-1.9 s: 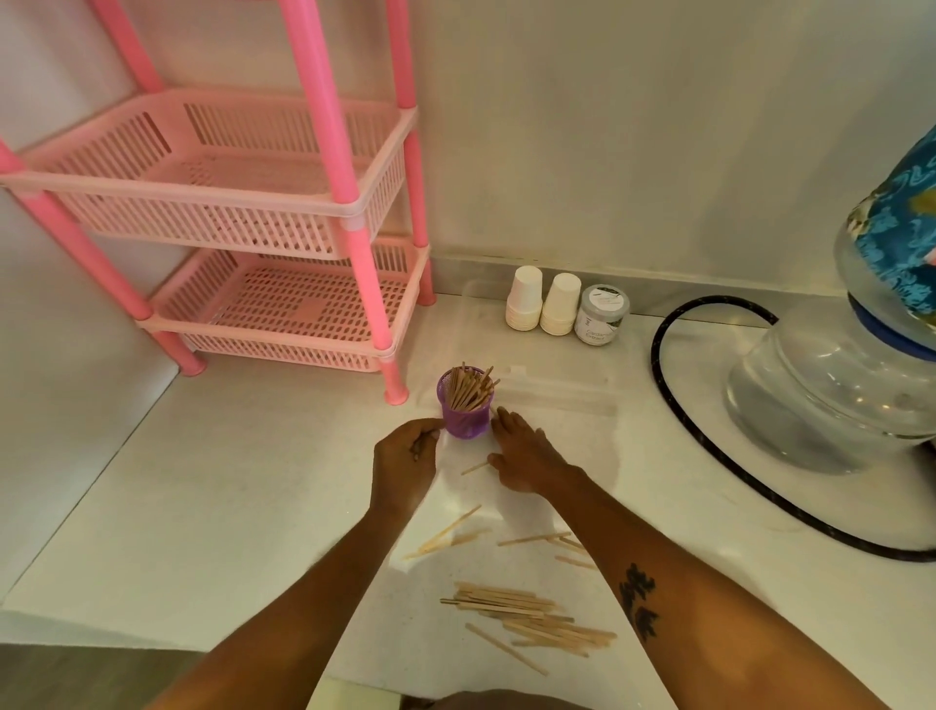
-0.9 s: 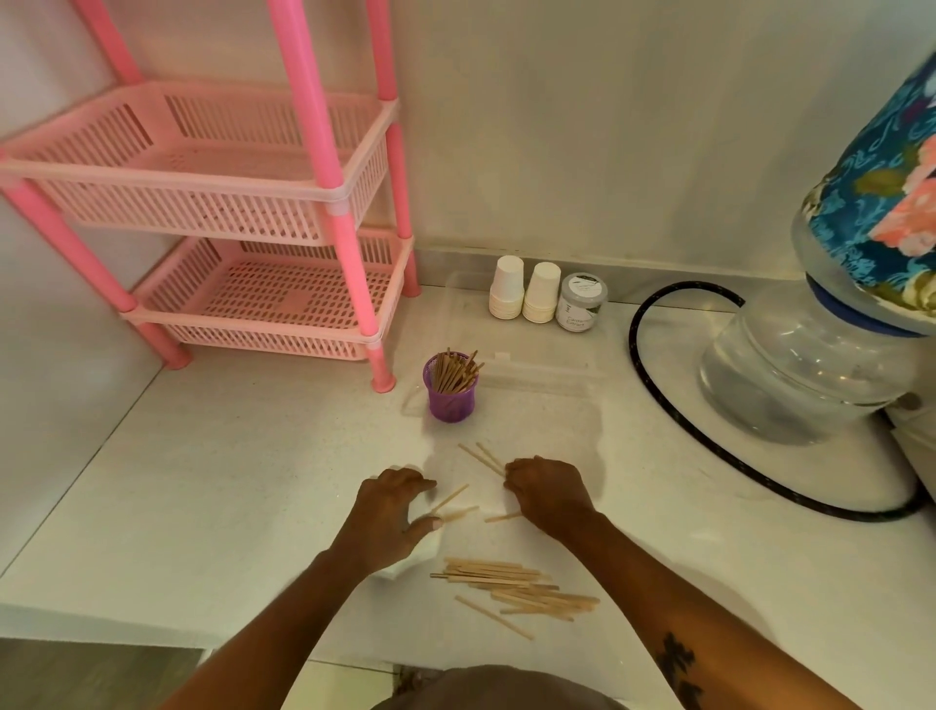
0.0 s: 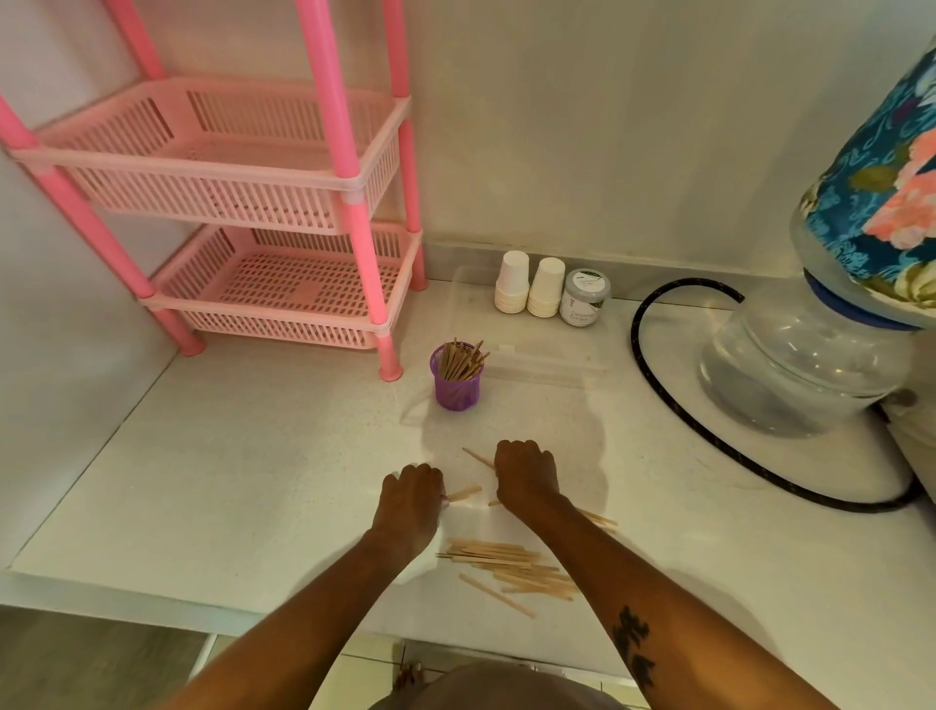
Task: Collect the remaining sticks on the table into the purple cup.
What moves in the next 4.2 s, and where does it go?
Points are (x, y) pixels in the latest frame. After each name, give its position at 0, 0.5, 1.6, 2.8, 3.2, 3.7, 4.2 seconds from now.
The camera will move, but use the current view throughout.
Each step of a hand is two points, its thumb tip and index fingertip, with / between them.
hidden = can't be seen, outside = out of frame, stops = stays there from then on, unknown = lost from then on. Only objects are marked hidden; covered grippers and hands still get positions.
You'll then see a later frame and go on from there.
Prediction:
small bunch of wooden sticks: (455, 496) (452, 503) (475, 502) (478, 498) (486, 443) (488, 444) (470, 385)
small bunch of wooden sticks: (594, 518) (594, 518) (570, 509) (553, 502) (529, 452) (495, 441) (475, 380)
left hand: (446, 493)/(438, 488) (436, 502)/(436, 489) (465, 501)/(461, 501) (451, 513)/(459, 483) (478, 452)/(489, 461) (487, 425)/(499, 437) (471, 373)/(472, 373)
right hand: (507, 475)/(504, 460) (517, 487)/(512, 466) (568, 513)/(574, 494) (583, 513)/(571, 490) (530, 452)/(527, 463) (492, 431)/(490, 435) (480, 383)/(479, 380)

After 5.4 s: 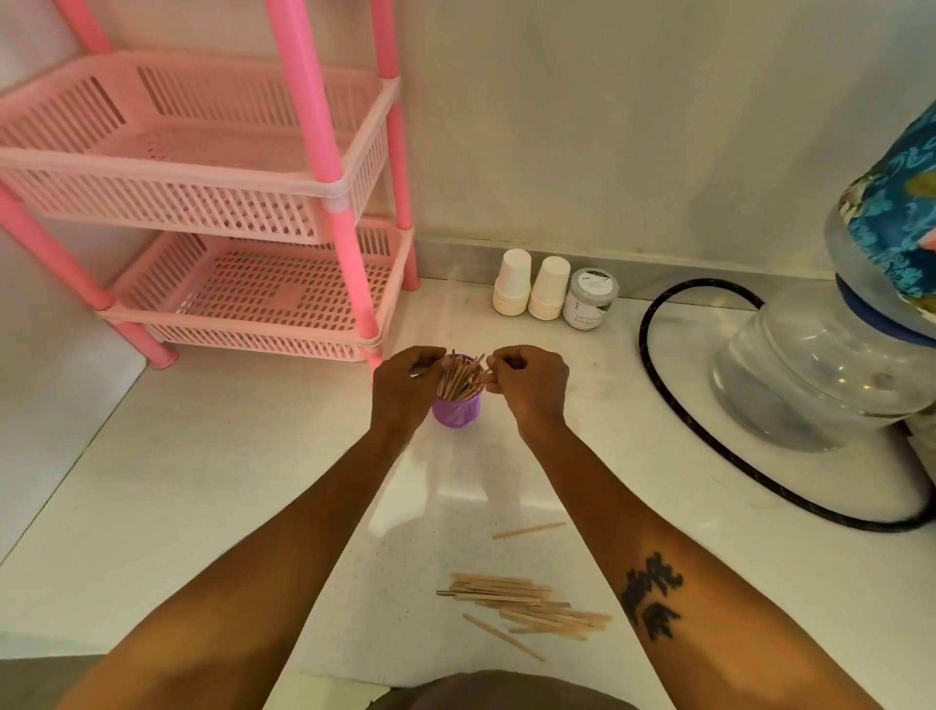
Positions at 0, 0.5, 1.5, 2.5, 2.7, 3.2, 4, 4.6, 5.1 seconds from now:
large bunch of wooden sticks: (519, 605) (519, 605) (509, 600) (504, 554) (503, 548) (501, 536) (496, 527) (500, 464) (505, 394)
left hand: (443, 361)/(441, 352) (492, 546)/(488, 508) (500, 649)/(498, 538) (500, 561)/(494, 541) (494, 551)/(491, 539) (479, 539)/(487, 525) (482, 524)/(487, 508) (493, 458)/(490, 441) (495, 418)/(496, 402)
right hand: (497, 361)/(497, 357) (530, 498)/(522, 494) (519, 666)/(511, 541) (539, 556)/(522, 550) (537, 550)/(522, 547) (539, 551)/(520, 539) (511, 527)/(505, 519) (512, 484)/(508, 479) (498, 400)/(498, 389)

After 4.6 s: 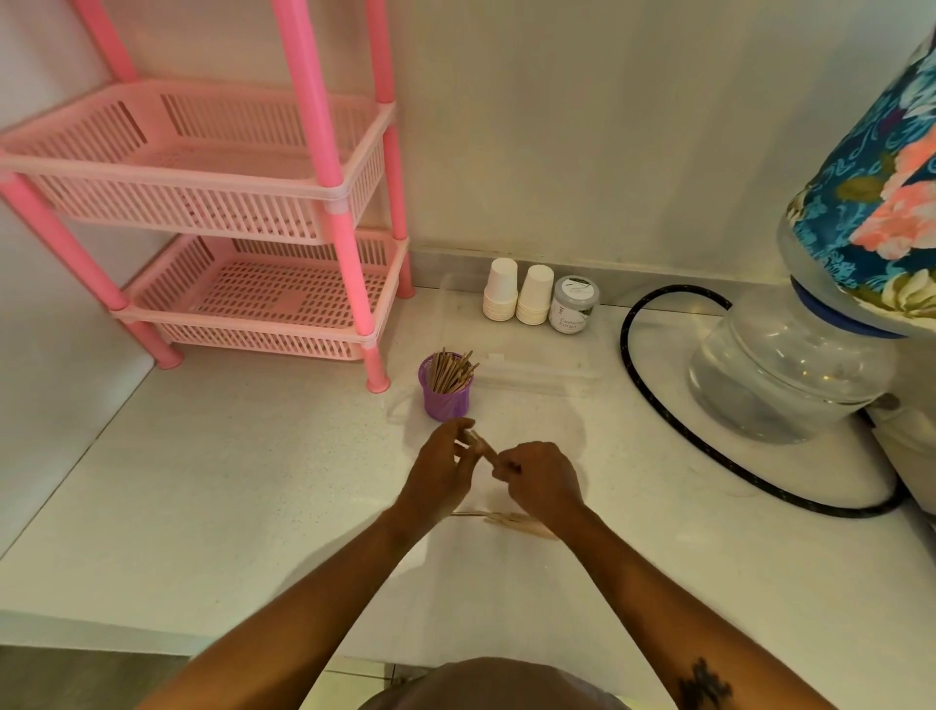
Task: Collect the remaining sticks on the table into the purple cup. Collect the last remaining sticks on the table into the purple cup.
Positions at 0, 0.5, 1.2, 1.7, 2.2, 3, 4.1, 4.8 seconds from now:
large bunch of wooden sticks: (486, 451) (489, 382) (460, 328) (446, 355) (448, 369) hidden hidden hidden
thin bunch of wooden sticks: (512, 521) (512, 521) (512, 521) (512, 521) (512, 521) (500, 518) (497, 513) (479, 457)
left hand: (479, 443)/(476, 428) (480, 405)/(481, 390) (443, 338)/(448, 330) (442, 360)/(442, 352) (421, 354)/(429, 343) (479, 525)/(472, 506) (436, 520)/(446, 499) (459, 450)/(468, 457)
right hand: (498, 470)/(494, 466) (483, 388)/(483, 378) (454, 326)/(461, 322) (446, 355)/(450, 346) (492, 349)/(493, 334) (526, 533)/(530, 508) (549, 513)/(533, 504) (491, 448)/(486, 449)

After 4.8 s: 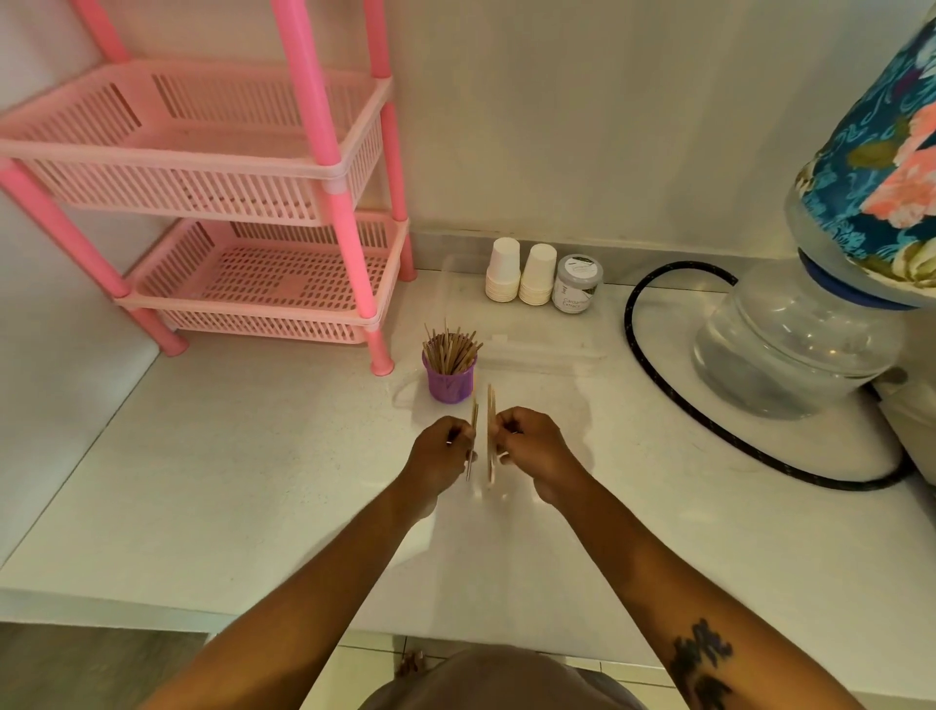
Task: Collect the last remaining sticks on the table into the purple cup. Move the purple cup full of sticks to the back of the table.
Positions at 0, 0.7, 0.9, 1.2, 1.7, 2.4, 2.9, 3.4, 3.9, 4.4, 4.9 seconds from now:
purple plastic cup: (449, 373) (449, 373) (449, 373) (449, 373) (449, 373) (450, 370) (478, 372) (507, 368) (513, 371) stops
thin bunch of wooden sticks: (484, 436) (459, 348) (458, 310) (454, 320) (448, 350) hidden hidden hidden hidden hidden hidden
left hand: (464, 429)/(473, 437) (449, 351)/(452, 357) (444, 317)/(445, 318) (442, 318)/(442, 319) (433, 343)/(432, 340) (419, 377)/(418, 350) (413, 407)/(419, 378) (438, 394)/(447, 373) (436, 398)/(448, 376) (437, 406)/(452, 381) (438, 406)/(453, 385)
right hand: (495, 428)/(491, 428) (466, 348)/(463, 347) (465, 315)/(463, 312) (459, 318)/(459, 315) (471, 333)/(467, 330) (449, 394)/(477, 353) (450, 383)/(489, 358) (479, 386)/(519, 353) (485, 389)/(527, 357) (485, 392)/(530, 359) (487, 390)/(543, 350)

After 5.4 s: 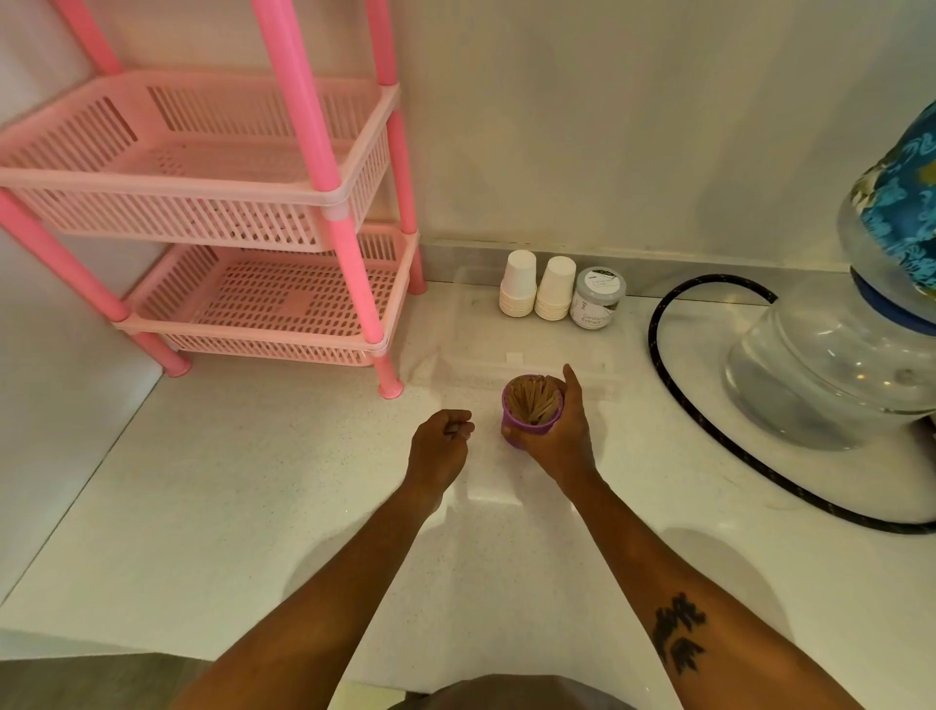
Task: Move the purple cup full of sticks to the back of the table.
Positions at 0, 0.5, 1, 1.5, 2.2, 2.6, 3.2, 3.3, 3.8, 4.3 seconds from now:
purple plastic cup: (531, 410) (521, 415) (521, 415) (521, 415) (530, 410) (527, 398) (525, 392) (516, 391) (503, 331) (487, 305)
left hand: (458, 437)/(471, 418) (477, 454)/(483, 413) (483, 447)/(488, 407) (492, 425)/(498, 407) (475, 399)/(501, 404) (468, 386)/(495, 389) (473, 374)/(503, 374) (471, 369)/(501, 369) (461, 306)/(500, 312) (452, 282)/(486, 298)
right hand: (499, 432)/(564, 372) (504, 382)/(528, 341) (489, 389)/(506, 352) (505, 412)/(536, 357) (511, 435)/(550, 392) (505, 423)/(547, 377) (501, 417)/(541, 371) (498, 415)/(537, 368) (484, 359)/(523, 315) (469, 323)/(504, 294)

